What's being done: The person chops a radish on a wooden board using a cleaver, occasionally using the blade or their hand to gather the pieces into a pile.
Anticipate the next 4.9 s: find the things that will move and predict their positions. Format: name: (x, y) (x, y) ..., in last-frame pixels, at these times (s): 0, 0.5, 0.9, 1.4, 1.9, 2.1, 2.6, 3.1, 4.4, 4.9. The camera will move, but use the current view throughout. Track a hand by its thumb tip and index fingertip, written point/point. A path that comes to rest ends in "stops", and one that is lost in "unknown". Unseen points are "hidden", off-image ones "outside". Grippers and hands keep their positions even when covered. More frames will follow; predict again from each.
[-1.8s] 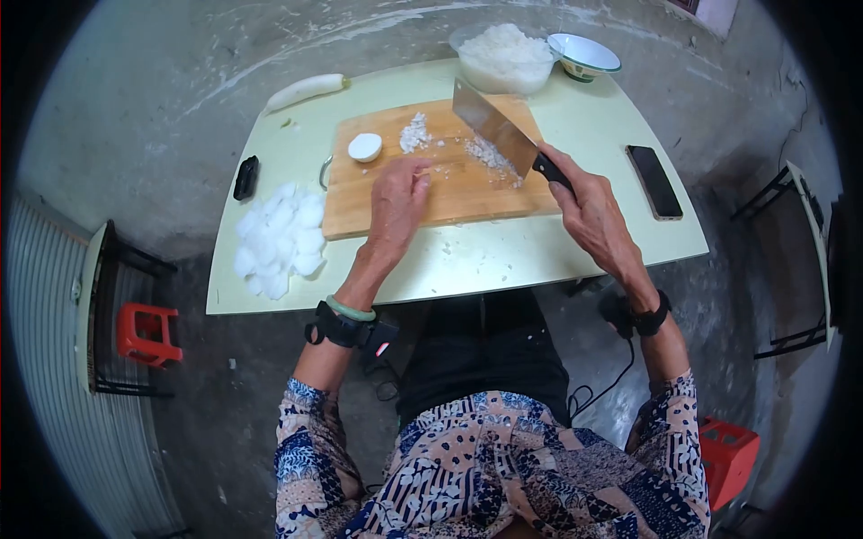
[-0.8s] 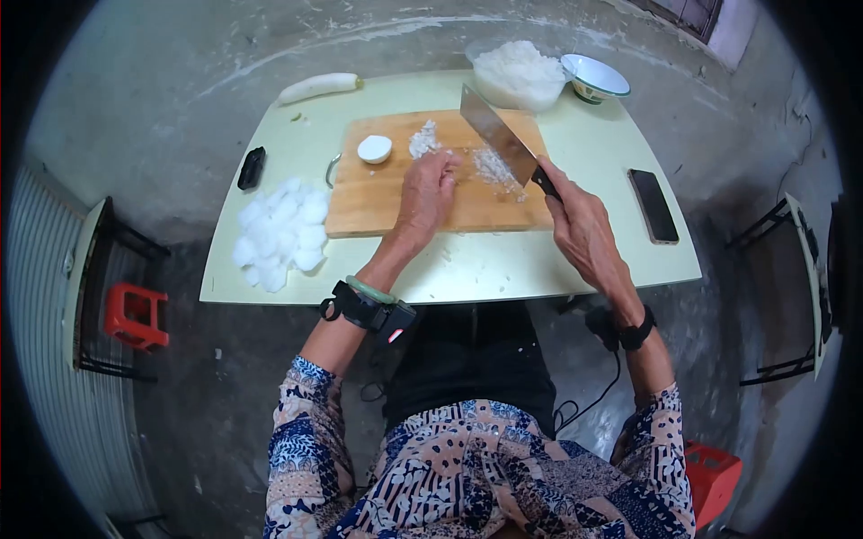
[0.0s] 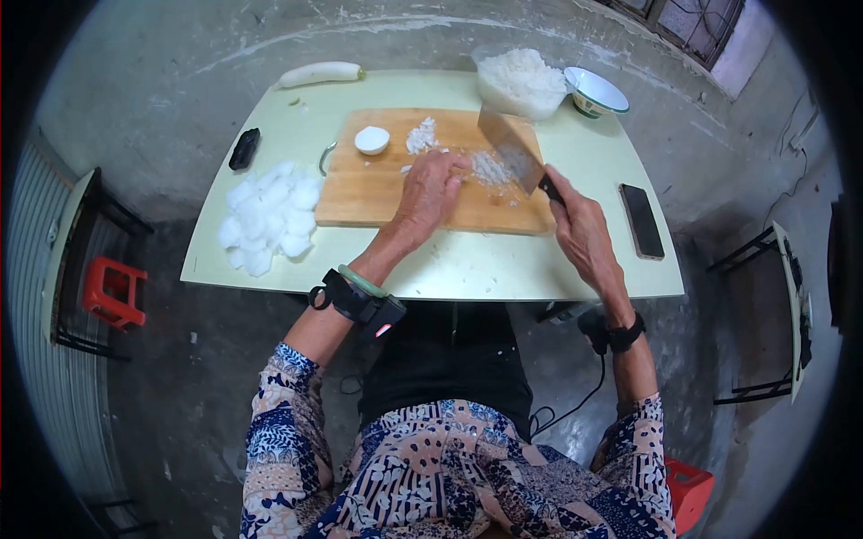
cleaver with black handle: (516, 155) (508, 153) (507, 145) (501, 144) (496, 145) (493, 149) (497, 153) (510, 150) (501, 153) (502, 153)
left hand: (450, 178)/(460, 165) (447, 181)/(457, 168) (443, 181)/(451, 167) (447, 185)/(452, 170) (448, 180)/(454, 167) (453, 178)/(459, 165) (448, 172)/(456, 158) (464, 166)/(476, 152) (448, 171)/(459, 153) (457, 184)/(457, 169)
right hand: (560, 201)/(555, 161) (552, 201)/(546, 162) (547, 203)/(541, 165) (543, 201)/(537, 163) (539, 204)/(533, 164) (534, 211)/(525, 171) (535, 216)/(528, 176) (552, 204)/(546, 166) (542, 211)/(534, 171) (542, 212)/(535, 170)

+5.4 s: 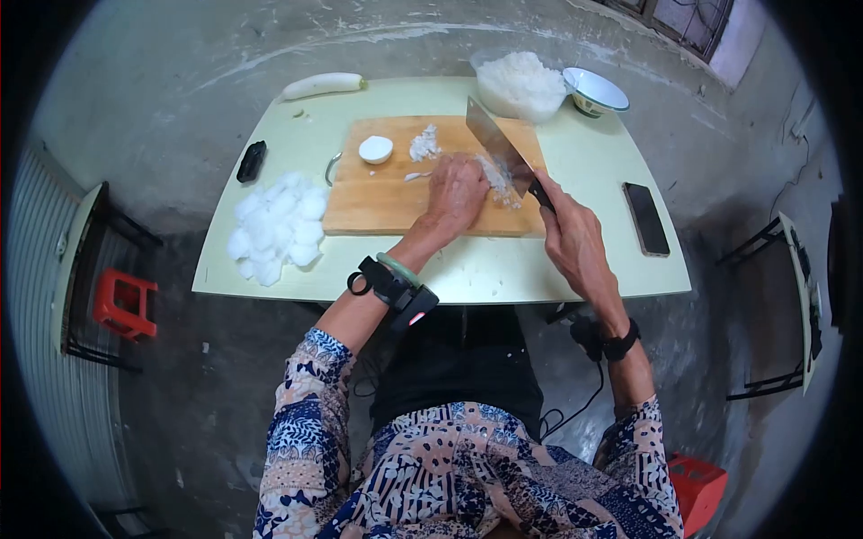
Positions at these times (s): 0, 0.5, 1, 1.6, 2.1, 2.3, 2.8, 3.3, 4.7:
left hand: (482, 181)/(474, 176) (461, 184)/(457, 181) (457, 185)/(456, 176) (458, 187)/(464, 173) (470, 182)/(469, 172) (503, 202)/(490, 182) (478, 172)/(474, 156) (469, 176)/(467, 170) (455, 171)/(452, 162)

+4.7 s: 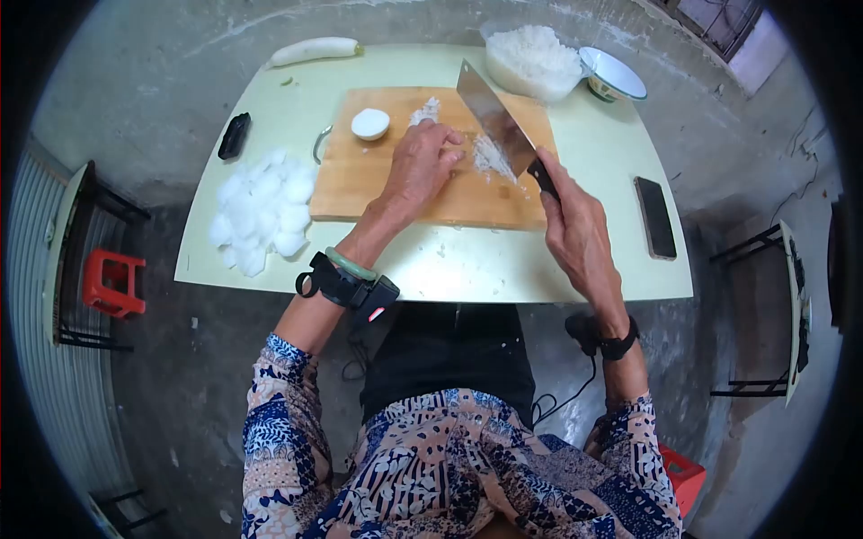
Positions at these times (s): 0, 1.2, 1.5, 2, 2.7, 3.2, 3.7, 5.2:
cleaver with black handle: (503, 128) (500, 135) (491, 132) (489, 131) (482, 131) (469, 130) (448, 110) (474, 125)
left hand: (454, 151)/(451, 141) (446, 171)/(453, 154) (455, 163)/(451, 155) (448, 153)/(444, 146) (447, 154)/(443, 149) (486, 149)/(480, 154) (427, 112)/(439, 110) (455, 137)/(461, 129)
right hand: (549, 201)/(542, 152) (546, 211)/(543, 161) (541, 210)/(532, 160) (538, 209)/(533, 155) (528, 201)/(523, 147) (486, 195)/(496, 156) (574, 168)/(574, 153) (517, 144)/(516, 145)

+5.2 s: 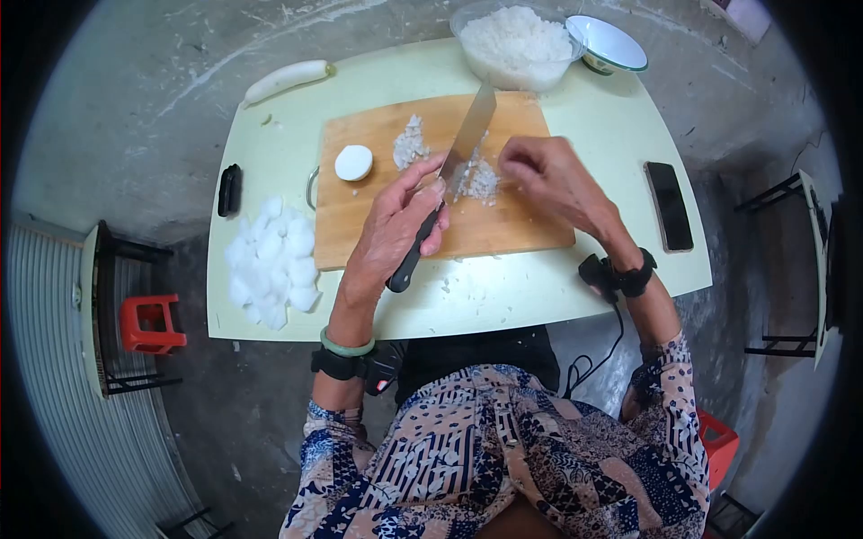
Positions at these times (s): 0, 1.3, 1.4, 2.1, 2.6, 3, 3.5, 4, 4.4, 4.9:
cleaver with black handle: (458, 159) (440, 169) (439, 156) (456, 180) (470, 175) (470, 172) (478, 179) (463, 175) (476, 178) (478, 186)
left hand: (439, 183)/(446, 161) (425, 195)/(428, 170) (424, 197)/(429, 172) (443, 212)/(447, 188) (451, 205)/(456, 181) (458, 211)/(462, 187) (466, 218)/(466, 192) (447, 210)/(451, 183) (456, 205)/(461, 182) (462, 220)/(465, 191)
right hand: (510, 166)/(509, 165) (531, 187)/(528, 181) (526, 193)/(523, 186) (523, 175)/(519, 172) (540, 174)/(533, 175) (534, 172)/(530, 170) (535, 175)/(531, 172) (527, 167)/(524, 170) (523, 152)/(527, 177) (516, 160)/(523, 183)

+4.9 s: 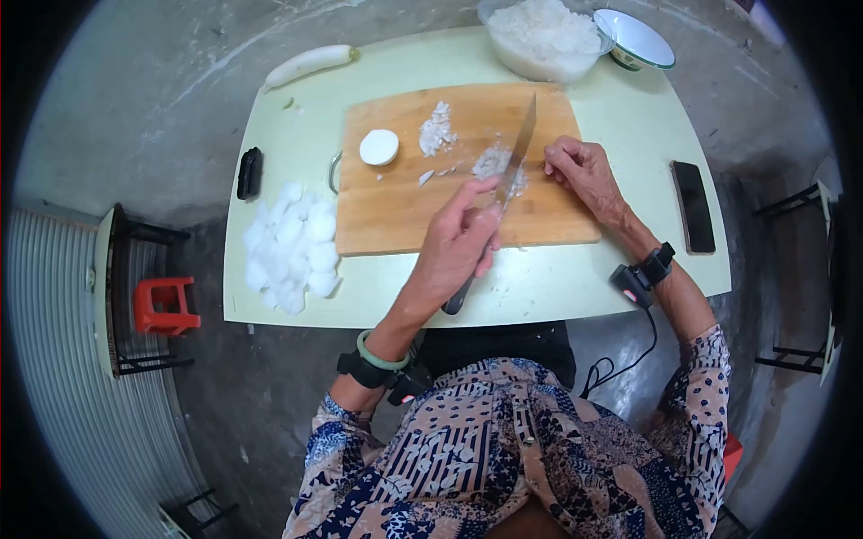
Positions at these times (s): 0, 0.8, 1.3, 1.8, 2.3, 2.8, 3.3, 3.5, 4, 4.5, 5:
cleaver with black handle: (508, 175) (490, 149) (496, 155) (458, 146) (459, 152) (454, 159) (456, 158) (449, 149) (453, 153) (453, 159) (471, 156)
left hand: (492, 210)/(495, 181) (473, 185)/(476, 163) (484, 196)/(486, 171) (443, 185)/(447, 162) (443, 185)/(446, 163) (437, 190)/(440, 169) (441, 193)/(445, 172) (433, 190)/(438, 166) (437, 191)/(441, 169) (437, 191)/(442, 169) (458, 188)/(461, 165)

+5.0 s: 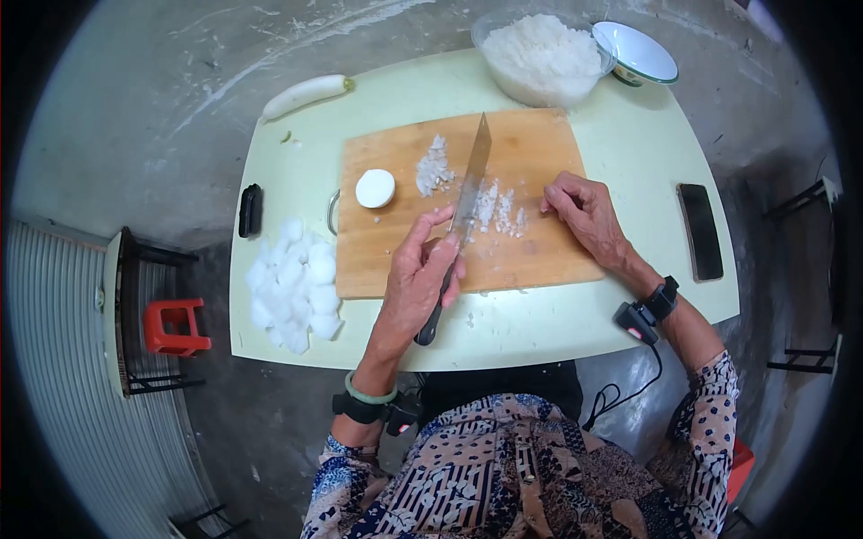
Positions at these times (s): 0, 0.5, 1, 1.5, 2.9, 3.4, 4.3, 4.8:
cleaver with black handle: (467, 201) (481, 199) (503, 209) (478, 204) (460, 207) (447, 200) (477, 194) (490, 197)
left hand: (453, 237)/(457, 210) (468, 243)/(472, 212) (490, 252)/(496, 224) (468, 242)/(470, 212) (440, 252)/(445, 223) (432, 236)/(436, 210) (456, 235)/(461, 206) (472, 236)/(476, 210)

